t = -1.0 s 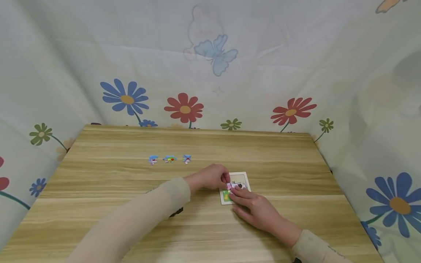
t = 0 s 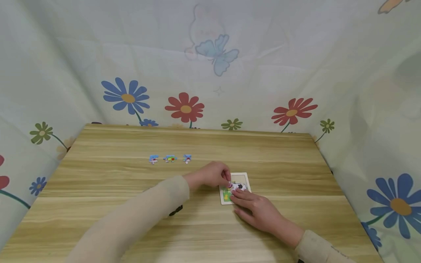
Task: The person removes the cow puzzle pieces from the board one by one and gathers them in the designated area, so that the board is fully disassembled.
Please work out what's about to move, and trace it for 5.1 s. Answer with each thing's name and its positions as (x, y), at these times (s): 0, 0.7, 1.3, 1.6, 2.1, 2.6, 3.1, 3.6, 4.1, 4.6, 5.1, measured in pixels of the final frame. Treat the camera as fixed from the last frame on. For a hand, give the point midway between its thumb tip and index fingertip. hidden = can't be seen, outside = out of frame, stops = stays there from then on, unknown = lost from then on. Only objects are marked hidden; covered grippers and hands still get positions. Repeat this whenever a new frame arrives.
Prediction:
pink cow snout puzzle piece: (228, 186) (203, 170) (165, 168) (154, 170) stops
left hand: (224, 182) (200, 167) (164, 164) (153, 166) (152, 167) (151, 168) (150, 171) (149, 170) (149, 170) (148, 166) (159, 165)

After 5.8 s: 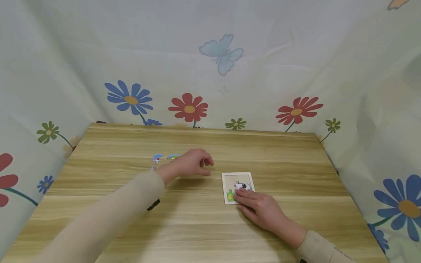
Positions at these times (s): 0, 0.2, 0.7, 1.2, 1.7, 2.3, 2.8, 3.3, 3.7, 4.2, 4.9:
white spotted cow body puzzle piece: (238, 186) (238, 186) (238, 186) (238, 186) (239, 187) (239, 188) (240, 187) (240, 187) (238, 182) (214, 172) (177, 169)
left hand: (207, 169) (217, 172) (227, 177) (232, 180) (233, 181) (233, 181) (234, 179) (234, 179) (233, 175) (211, 164) (176, 162)

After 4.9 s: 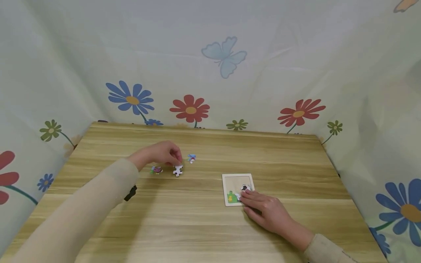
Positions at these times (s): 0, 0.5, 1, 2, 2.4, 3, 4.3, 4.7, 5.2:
left hand: (177, 163) (173, 162) (172, 163) (171, 169) (171, 169) (178, 161) (231, 177) (239, 182) (241, 187)

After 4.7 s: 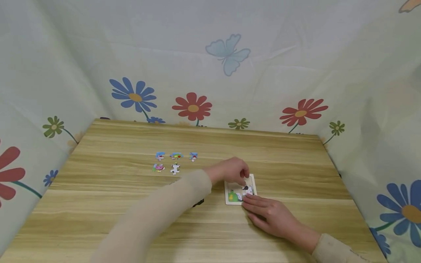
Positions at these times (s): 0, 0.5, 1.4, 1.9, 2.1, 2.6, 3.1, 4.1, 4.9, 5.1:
black-patched cow rear puzzle piece: (248, 188) (248, 189) (248, 190) (246, 184) (243, 180) (219, 171) (199, 169) (190, 170) stops
left hand: (241, 181) (242, 185) (243, 184) (241, 179) (238, 176) (215, 167) (196, 165) (187, 165) (187, 170) (187, 170)

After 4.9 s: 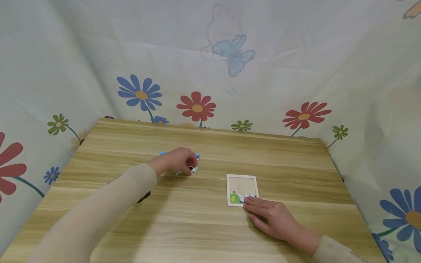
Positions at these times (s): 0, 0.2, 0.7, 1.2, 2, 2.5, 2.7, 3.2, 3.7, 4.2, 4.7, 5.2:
green grass corner puzzle piece: (235, 198) (235, 198) (235, 198) (235, 198) (235, 198) (235, 198) (235, 198) (236, 199) (236, 199) (235, 199) (236, 199) (226, 188)
left hand: (190, 169) (190, 169) (190, 169) (195, 169) (219, 178) (228, 188) (228, 191) (228, 193) (229, 192) (230, 191) (231, 191) (223, 180)

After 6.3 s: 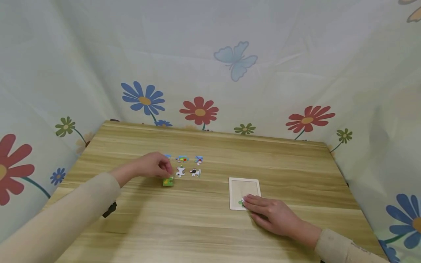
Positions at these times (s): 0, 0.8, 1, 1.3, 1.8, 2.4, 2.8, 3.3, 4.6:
green grass corner puzzle piece: (168, 182) (160, 185) (160, 186) (161, 184) (159, 184) (159, 184) (159, 184) (160, 184) hidden
left hand: (167, 174) (159, 177) (160, 177) (159, 181) (158, 184) (158, 184) (158, 184) (160, 179) (227, 186)

